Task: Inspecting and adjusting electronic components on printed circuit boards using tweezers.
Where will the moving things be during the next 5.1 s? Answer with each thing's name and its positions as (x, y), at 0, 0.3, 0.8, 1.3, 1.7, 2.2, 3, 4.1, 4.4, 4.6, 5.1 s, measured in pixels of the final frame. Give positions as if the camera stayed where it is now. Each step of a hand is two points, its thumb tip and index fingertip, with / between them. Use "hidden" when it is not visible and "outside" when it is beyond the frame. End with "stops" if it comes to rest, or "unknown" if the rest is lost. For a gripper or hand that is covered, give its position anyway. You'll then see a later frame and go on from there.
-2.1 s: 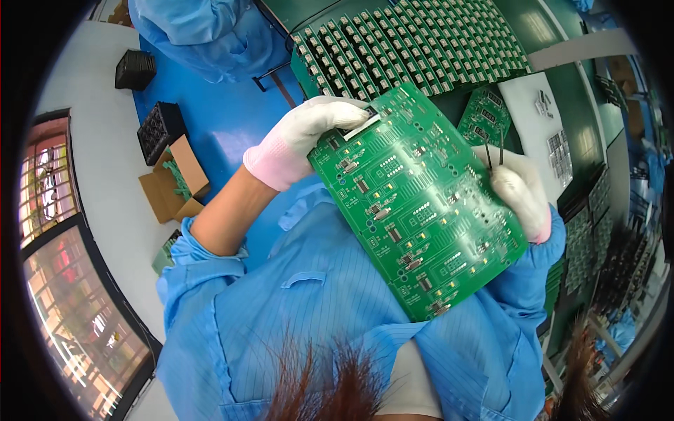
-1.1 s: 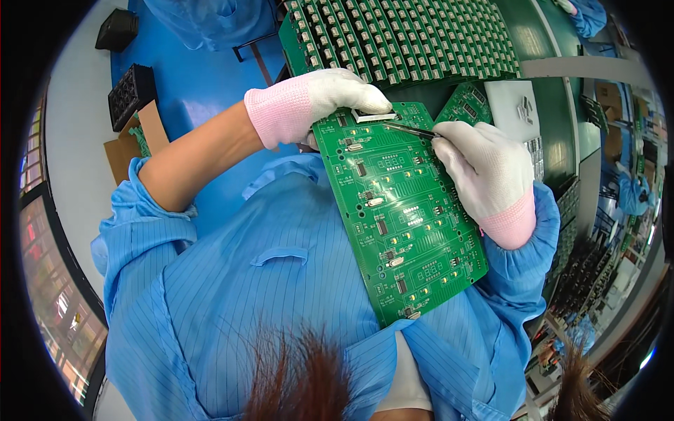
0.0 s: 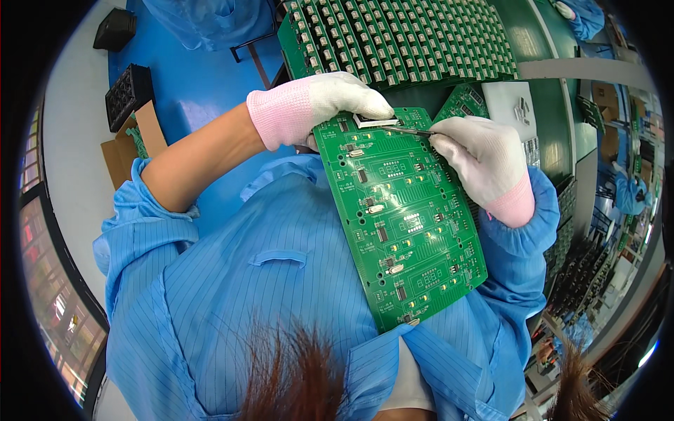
green printed circuit board panel: (403, 216) (403, 214) (400, 215) (401, 217) (400, 214) (402, 209) (410, 202) (415, 202) (414, 205) (413, 218) (407, 219)
black metal tweezers: (415, 132) (418, 132) (413, 130) (423, 134) (418, 131) (419, 125) hidden (438, 113) (431, 114) (432, 126) (428, 133)
left hand: (378, 110)/(358, 127) (375, 107)/(354, 125) (374, 107)/(353, 125) (379, 107)/(350, 126) (380, 108)/(352, 127) (384, 97)/(359, 118) (389, 88)/(365, 110) (400, 86)/(373, 111) (401, 90)/(372, 113) (398, 107)/(368, 126) (398, 108)/(365, 127)

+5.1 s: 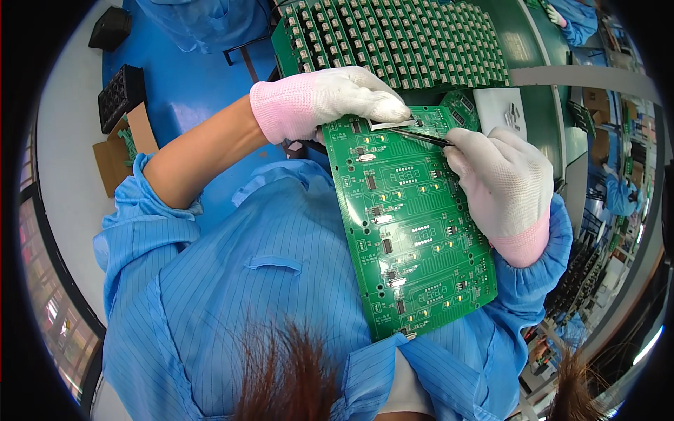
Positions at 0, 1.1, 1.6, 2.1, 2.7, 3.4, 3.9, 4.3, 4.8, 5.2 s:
green printed circuit board panel: (412, 221) (412, 229) (414, 230) (419, 226) (419, 229) (419, 229) (420, 232) (420, 225) (464, 175) (478, 206)
black metal tweezers: (431, 139) (428, 141) (427, 141) (457, 145) (450, 141) (456, 145) (446, 147) (468, 140) (529, 218) (531, 268)
left hand: (404, 115)/(371, 132) (403, 122)/(363, 133) (405, 123)/(369, 137) (408, 116)/(384, 135) (406, 117)/(387, 137) (407, 120)/(383, 137) (411, 123)/(384, 137) (404, 113)/(375, 130) (432, 113)/(425, 115) (434, 163)/(447, 138)
right hand: (460, 157)/(459, 140) (460, 155)/(459, 141) (458, 154)/(459, 141) (486, 163)/(486, 148) (478, 153)/(481, 140) (475, 161)/(479, 148) (475, 159)/(477, 148) (492, 154)/(491, 140) (524, 222)/(509, 199) (520, 254)/(515, 236)

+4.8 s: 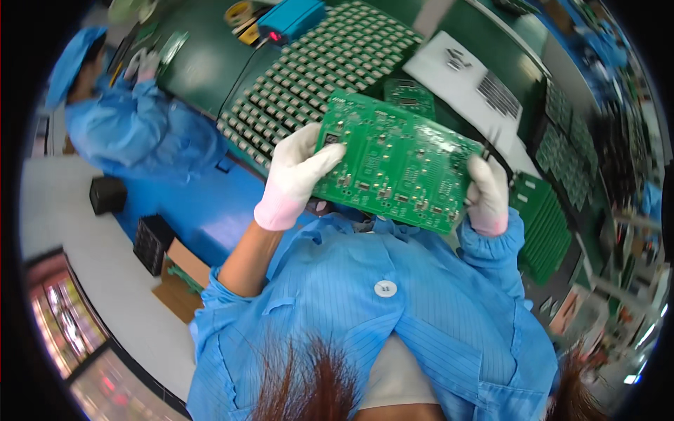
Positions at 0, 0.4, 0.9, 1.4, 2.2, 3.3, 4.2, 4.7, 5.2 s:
green printed circuit board panel: (398, 163) (427, 177) (438, 193) (461, 165) (484, 198) (459, 245) (463, 248) (469, 253) (470, 251)
black metal tweezers: (489, 148) (524, 188) (583, 223) (556, 189) (519, 152) (471, 174) (478, 181) (481, 175) (489, 178)
left hand: (335, 147)/(341, 146) (363, 176)/(363, 150) (357, 199)/(369, 166) (408, 145)/(411, 116) (501, 123)/(474, 120) (449, 171)/(442, 163) (459, 176)/(445, 162) (472, 177)/(456, 174) (465, 171)/(460, 166)
right hand: (483, 156)/(462, 146) (502, 184)/(492, 170) (539, 216)/(536, 189) (575, 149)/(571, 131) (530, 168)/(527, 156) (495, 183)/(497, 176) (500, 191)/(502, 183) (503, 185)/(498, 177) (512, 188)/(512, 176)

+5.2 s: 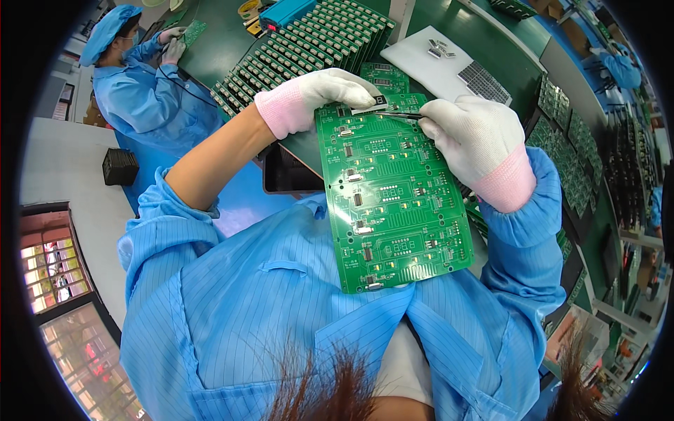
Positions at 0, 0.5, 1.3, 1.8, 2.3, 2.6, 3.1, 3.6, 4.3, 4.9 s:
black metal tweezers: (408, 116) (406, 115) (411, 115) (406, 116) (407, 116) (410, 115) (424, 115) (421, 115) (428, 115) (428, 116)
left hand: (368, 102)/(383, 110) (373, 105)/(385, 114) (373, 98)/(381, 108) (373, 100)/(383, 106) (377, 101)/(384, 111) (377, 101)/(383, 112) (375, 97)/(384, 110) (380, 98)/(389, 108) (384, 101)/(392, 109) (392, 101)/(396, 108)
right hand: (439, 127)/(437, 115) (436, 130)/(433, 116) (444, 128)/(443, 119) (439, 132)/(444, 128) (439, 128)/(443, 120) (441, 126)/(439, 116) (452, 130)/(449, 117) (450, 129)/(450, 117) (459, 130)/(455, 114) (458, 130)/(453, 116)

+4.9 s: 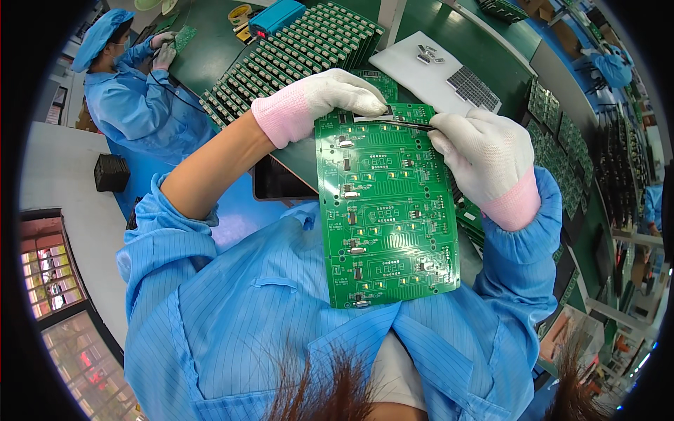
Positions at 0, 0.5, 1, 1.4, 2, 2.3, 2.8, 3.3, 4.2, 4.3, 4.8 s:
green printed circuit board panel: (386, 204) (408, 170) (438, 158) (434, 160) (337, 101) (333, 105) (356, 129) (354, 180) (366, 202) (367, 203) (368, 209)
black metal tweezers: (417, 125) (491, 160) (556, 202) (553, 207) (479, 167) (397, 185) (406, 193) (432, 143) (393, 116) (388, 127) (377, 141)
left hand: (382, 111)/(386, 117) (358, 96)/(368, 110) (362, 127)/(373, 111) (346, 160)/(358, 121) (293, 157)/(280, 122) (291, 162)/(271, 127) (292, 123)/(301, 114) (319, 121)/(328, 132) (335, 128)/(325, 146) (338, 129)/(325, 147) (336, 134)/(327, 145)
right hand: (447, 139)/(443, 126) (469, 155)/(467, 136) (506, 184)/(502, 161) (500, 185)/(498, 162) (444, 152)/(440, 141) (375, 181)/(366, 169) (399, 206)/(393, 194) (434, 156)/(435, 146) (400, 136)/(400, 116) (405, 141)/(403, 121) (400, 149)/(402, 142)

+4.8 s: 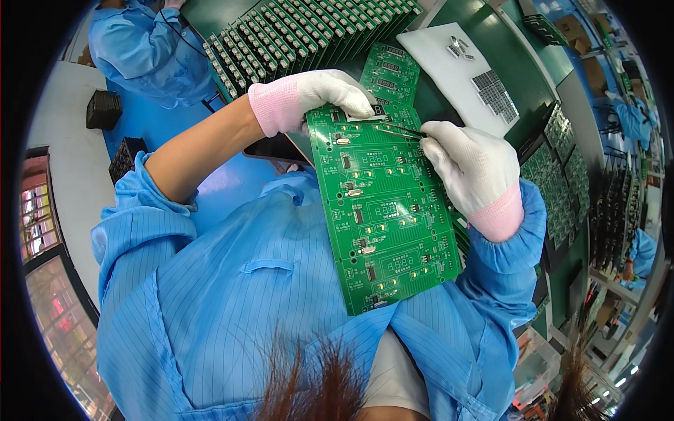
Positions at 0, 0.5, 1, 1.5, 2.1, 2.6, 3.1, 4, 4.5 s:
green printed circuit board panel: (383, 205) (383, 211) (388, 213) (393, 213) (397, 215) (399, 213) (401, 214) (402, 215) hidden
black metal tweezers: (410, 132) (403, 129) (412, 131) (461, 139) (469, 144) (435, 147) (420, 139) (426, 136) (431, 134)
left hand: (366, 113)/(352, 122) (368, 118)/(351, 128) (379, 119)/(351, 126) (398, 117)/(367, 127) (411, 126)/(380, 135) (406, 121)/(374, 132) (410, 122)/(380, 132) (408, 119)/(381, 133) unknown
right hand: (433, 148)/(437, 140) (428, 137)/(427, 129) (434, 142)/(434, 134) (432, 154)/(414, 151) (439, 160)/(426, 149) (448, 167)/(458, 157) (447, 161)/(453, 152) (450, 157)/(454, 146) (455, 149)/(459, 140)

